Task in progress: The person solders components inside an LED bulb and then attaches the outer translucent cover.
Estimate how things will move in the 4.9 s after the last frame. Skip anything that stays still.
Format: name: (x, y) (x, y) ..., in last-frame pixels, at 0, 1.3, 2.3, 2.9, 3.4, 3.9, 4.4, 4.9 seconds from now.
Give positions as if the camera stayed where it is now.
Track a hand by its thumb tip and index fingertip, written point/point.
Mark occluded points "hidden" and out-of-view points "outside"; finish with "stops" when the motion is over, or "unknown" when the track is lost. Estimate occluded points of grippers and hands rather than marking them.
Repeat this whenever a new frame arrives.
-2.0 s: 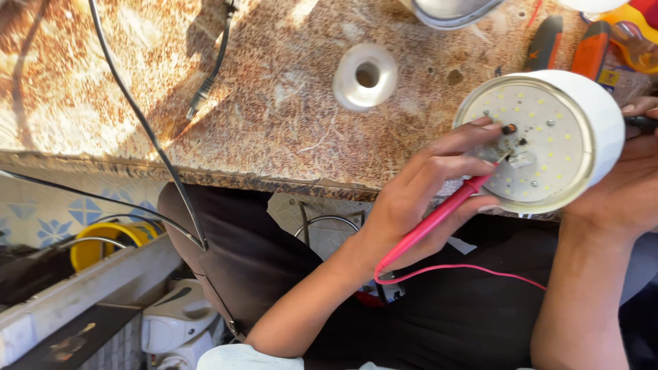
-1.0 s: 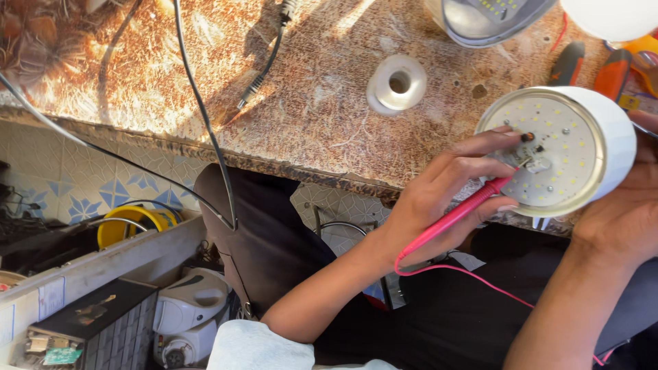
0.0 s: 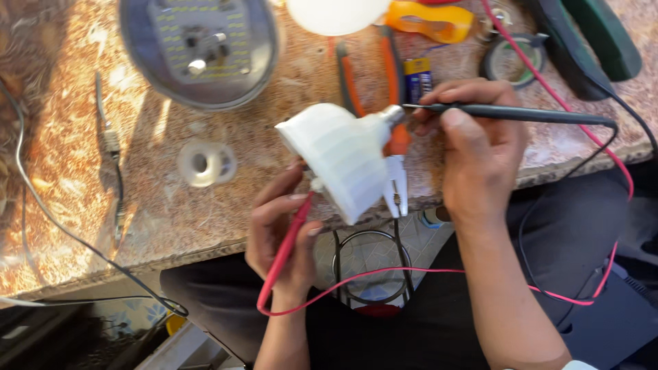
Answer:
red multimeter probe: (287, 245) (304, 252) (302, 253) (303, 252) (306, 253) (306, 249) (306, 251) (304, 257)
black multimeter probe: (514, 113) (499, 123) (497, 127) (499, 127) (497, 127) (524, 120) (529, 119) (522, 122)
left hand: (315, 228)/(300, 203) (326, 220)/(280, 210) (324, 223)/(281, 213) (327, 222)/(284, 216) (330, 222)/(289, 213) (333, 223)/(296, 204) (333, 227)/(305, 204) (330, 236)/(312, 206)
right hand: (447, 115)/(452, 101) (449, 116)/(453, 91) (448, 118)/(448, 97) (450, 117)/(448, 96) (447, 118)/(447, 96) (464, 116)/(457, 103) (466, 121)/(461, 113) (455, 127)/(453, 116)

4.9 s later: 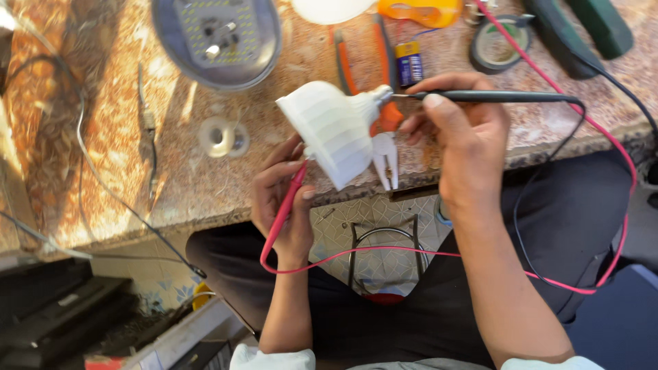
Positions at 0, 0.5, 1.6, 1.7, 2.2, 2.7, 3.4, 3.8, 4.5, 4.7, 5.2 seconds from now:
red multimeter probe: (285, 210) (263, 217) (267, 222) (267, 222) (268, 222) (263, 225) (256, 218) (259, 217) (269, 212) stops
black multimeter probe: (488, 97) (455, 100) (447, 95) (445, 96) (444, 98) (447, 102) (463, 110) (465, 110) (475, 106) stops
left hand: (307, 191)/(297, 169) (284, 197)/(278, 177) (284, 199)/(272, 182) (285, 199)/(271, 182) (286, 198)/(271, 182) (279, 200)/(269, 180) (274, 196)/(269, 178) (277, 196)/(277, 175) (296, 186)/(284, 167) stops
right hand: (428, 102)/(427, 92) (431, 108)/(435, 95) (451, 104)/(449, 87) (447, 107)/(444, 84) (447, 106)/(443, 86) (438, 111)/(438, 91) (418, 112)/(425, 96) (419, 110)/(422, 98) (426, 104)/(428, 90) stops

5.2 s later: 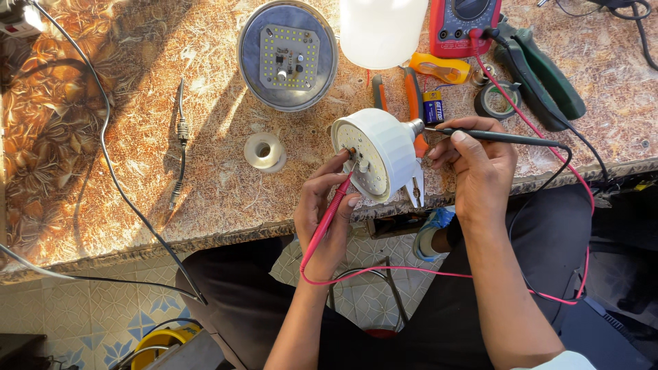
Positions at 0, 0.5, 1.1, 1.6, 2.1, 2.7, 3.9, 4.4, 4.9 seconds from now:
white LED bulb body: (375, 153) (375, 153) (375, 153) (375, 153) (375, 153) (375, 153) (376, 157) (376, 156) (362, 172)
red multimeter probe: (328, 219) (330, 226) (342, 280) (409, 282) (406, 247) hidden hidden hidden hidden
black multimeter probe: (498, 137) (510, 136) (542, 191) (472, 223) hidden hidden hidden hidden hidden
translucent white bulb cover: (381, 29) (381, 29) (381, 29) (381, 29) (381, 29) (381, 29) (381, 29) (377, 20) (409, 5)
left hand: (356, 194)/(345, 179) (357, 202)/(344, 183) (387, 264)/(369, 236) (421, 289)/(435, 269) (387, 254)/(403, 245) (426, 250)/(425, 248) (417, 221)/(333, 133) (414, 201)/(333, 126) (370, 233)/(302, 144)
right hand: (456, 133)/(457, 126) (473, 130)/(468, 126) (493, 210)/(472, 207) (462, 248)/(446, 232) (450, 225)/(470, 243) outside (411, 49)/(435, 13) (351, 56)/outside (402, 31)/outside

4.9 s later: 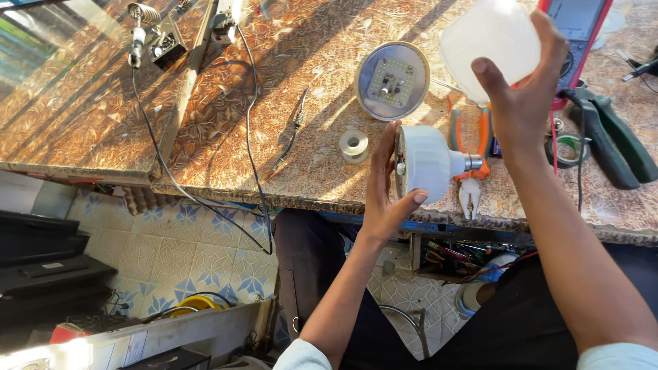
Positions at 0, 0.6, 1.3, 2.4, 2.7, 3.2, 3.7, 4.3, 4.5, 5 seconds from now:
white LED bulb body: (427, 163) (411, 172) (428, 189) (426, 189) (425, 189) (425, 186) (420, 182) (416, 178) (415, 178) (419, 173)
translucent white bulb cover: (490, 47) (464, 76) (453, 88) (449, 88) (448, 87) (453, 85) (458, 83) (462, 80) stops
left hand: (424, 192)/(390, 126) (361, 167)/(393, 143) (384, 165)/(431, 148) (384, 164)/(428, 151) (383, 163)/(428, 148) (381, 164)/(419, 151) (377, 165)/(412, 147) (370, 172)/(404, 151) (369, 175)/(400, 155) (381, 185)/(395, 152)
right hand: (480, 59)/(534, 15) (492, 95)/(500, 44) (437, 134)/(506, 51) (430, 137)/(501, 53) (430, 136)/(500, 53) (432, 131)/(507, 51) (437, 129)/(513, 48) (442, 125)/(516, 45) (440, 124)/(516, 45) (441, 121)/(519, 41)

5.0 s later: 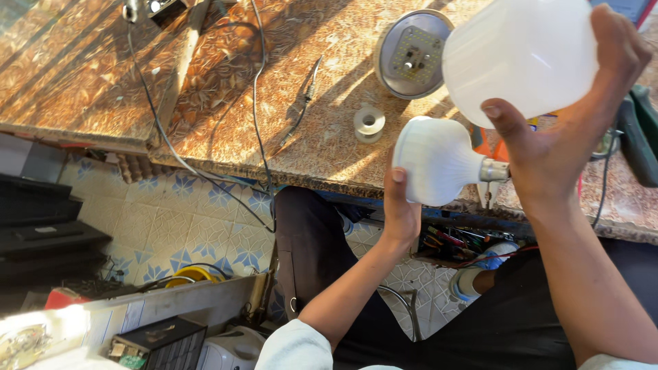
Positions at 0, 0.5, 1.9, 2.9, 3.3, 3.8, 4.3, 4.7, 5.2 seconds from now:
white LED bulb body: (437, 160) (450, 161) (449, 152) (404, 168) stops
translucent white bulb cover: (522, 60) (513, 61) (500, 61) (449, 109) (447, 113) (474, 136) (465, 138) (464, 146) (465, 145)
left hand: (401, 171)/(415, 136) (431, 185)/(415, 129) (469, 205)/(408, 114) (440, 186)/(376, 113) (437, 187)/(375, 113) (447, 199)/(406, 117) (448, 202)/(409, 118) (442, 206)/(408, 126) (444, 203)/(412, 127)
right hand: (485, 105)/(596, 16) (482, 109)/(589, 26) (467, 106)/(563, 33) (444, 173)/(488, 59) (455, 173)/(485, 63) (499, 181)/(491, 75) (461, 164)/(467, 75) (461, 177)/(459, 93) (462, 173)/(463, 93)

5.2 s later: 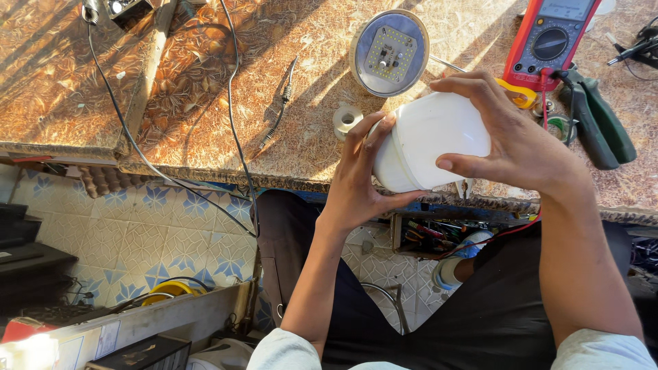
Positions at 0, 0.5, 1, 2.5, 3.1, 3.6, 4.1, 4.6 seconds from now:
white LED bulb body: (387, 161) (387, 163) (389, 166) (385, 171) (372, 157) (364, 148) (350, 157) (352, 157)
translucent white bulb cover: (440, 138) (440, 139) (441, 145) (443, 127) (438, 130) (438, 130) (421, 160) (415, 162)
left hand: (423, 195)/(388, 123) (425, 195)/(389, 125) (419, 200)/(393, 123) (382, 188)/(356, 135) (298, 156)/(315, 129) (329, 153)/(327, 117) (315, 149)/(340, 114) (323, 146)/(352, 109)
right hand: (439, 164)/(434, 88) (439, 166)/(434, 88) (444, 175)/(437, 97) (466, 123)/(452, 76) (484, 126)/(464, 87) (498, 114)/(457, 87) (424, 197)/(452, 109) (404, 212)/(443, 126)

